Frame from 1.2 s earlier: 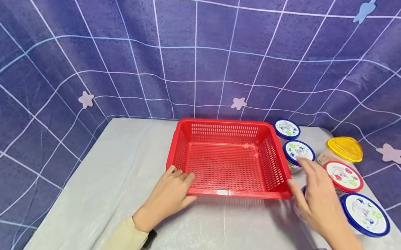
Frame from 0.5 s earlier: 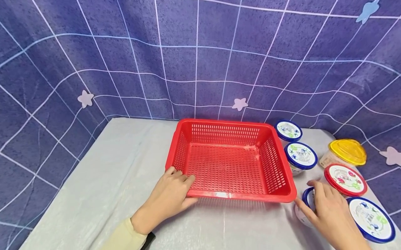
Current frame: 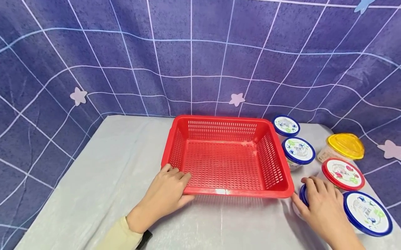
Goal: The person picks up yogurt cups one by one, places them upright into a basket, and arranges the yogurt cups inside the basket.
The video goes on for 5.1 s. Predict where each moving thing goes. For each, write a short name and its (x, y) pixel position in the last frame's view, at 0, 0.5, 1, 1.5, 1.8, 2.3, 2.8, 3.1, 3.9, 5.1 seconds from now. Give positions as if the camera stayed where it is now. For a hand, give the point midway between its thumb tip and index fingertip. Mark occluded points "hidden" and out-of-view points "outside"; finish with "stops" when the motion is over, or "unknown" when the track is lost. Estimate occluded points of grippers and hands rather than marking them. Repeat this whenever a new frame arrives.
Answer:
pink yogurt cup with blue lid: (310, 201) (312, 201) (321, 192) (315, 183) (314, 175) (298, 161) (287, 153) (280, 147) (263, 137) (252, 138)
right hand: (292, 188) (296, 188) (308, 179) (303, 169) (303, 160) (291, 148) (279, 141) (270, 135) (253, 124) (235, 133)

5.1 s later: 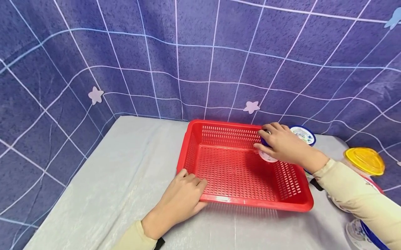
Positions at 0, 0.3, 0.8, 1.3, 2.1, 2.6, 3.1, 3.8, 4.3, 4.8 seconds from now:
pink yogurt cup with blue lid: (270, 147) (267, 149) (262, 152) (266, 151) stops
right hand: (252, 140) (250, 146) (247, 152) (259, 153) (283, 158) (308, 167) (321, 173) (345, 185) (352, 195) (357, 197)

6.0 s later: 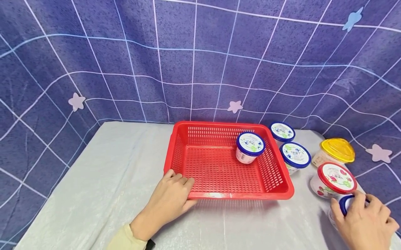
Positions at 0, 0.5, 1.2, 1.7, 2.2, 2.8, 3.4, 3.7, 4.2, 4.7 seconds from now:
pink yogurt cup with blue lid: (351, 215) (359, 216) (362, 210) (351, 193) (340, 180) (328, 172) (312, 166) (306, 164) (295, 160) (285, 162)
right hand: (345, 199) (354, 197) (359, 187) (345, 174) (330, 164) (318, 158) (299, 152) (293, 151) (281, 150) (268, 153)

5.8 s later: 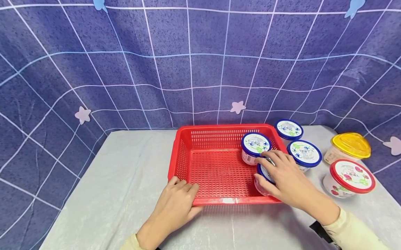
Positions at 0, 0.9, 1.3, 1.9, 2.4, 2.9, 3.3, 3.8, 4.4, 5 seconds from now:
right hand: (251, 169) (244, 171) (242, 172) (248, 167) (268, 155) (284, 147) (302, 141) (292, 146) (290, 151) (290, 152)

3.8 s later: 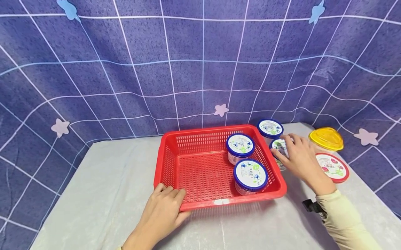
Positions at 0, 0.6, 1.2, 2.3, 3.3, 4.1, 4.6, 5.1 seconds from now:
white yogurt cup with blue lid: (284, 153) (283, 152) (284, 151) (287, 149) (292, 143) (288, 145) (267, 145) (254, 137)
right hand: (273, 144) (271, 149) (272, 150) (275, 145) (282, 140) (275, 146) (258, 145) (237, 134)

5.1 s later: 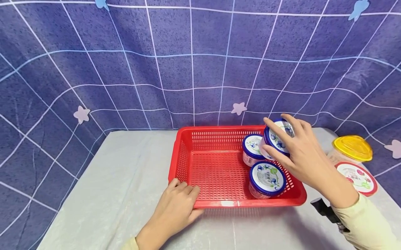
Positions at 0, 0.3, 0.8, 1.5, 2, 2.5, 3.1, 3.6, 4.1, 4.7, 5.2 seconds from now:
white yogurt cup with blue lid: (279, 140) (271, 137) (259, 135) (237, 136) (230, 140) (225, 145) (224, 150) stops
right hand: (260, 136) (254, 132) (241, 132) (223, 136) (216, 139) (209, 145) (210, 150) (211, 148) (223, 145) (229, 148) (244, 150)

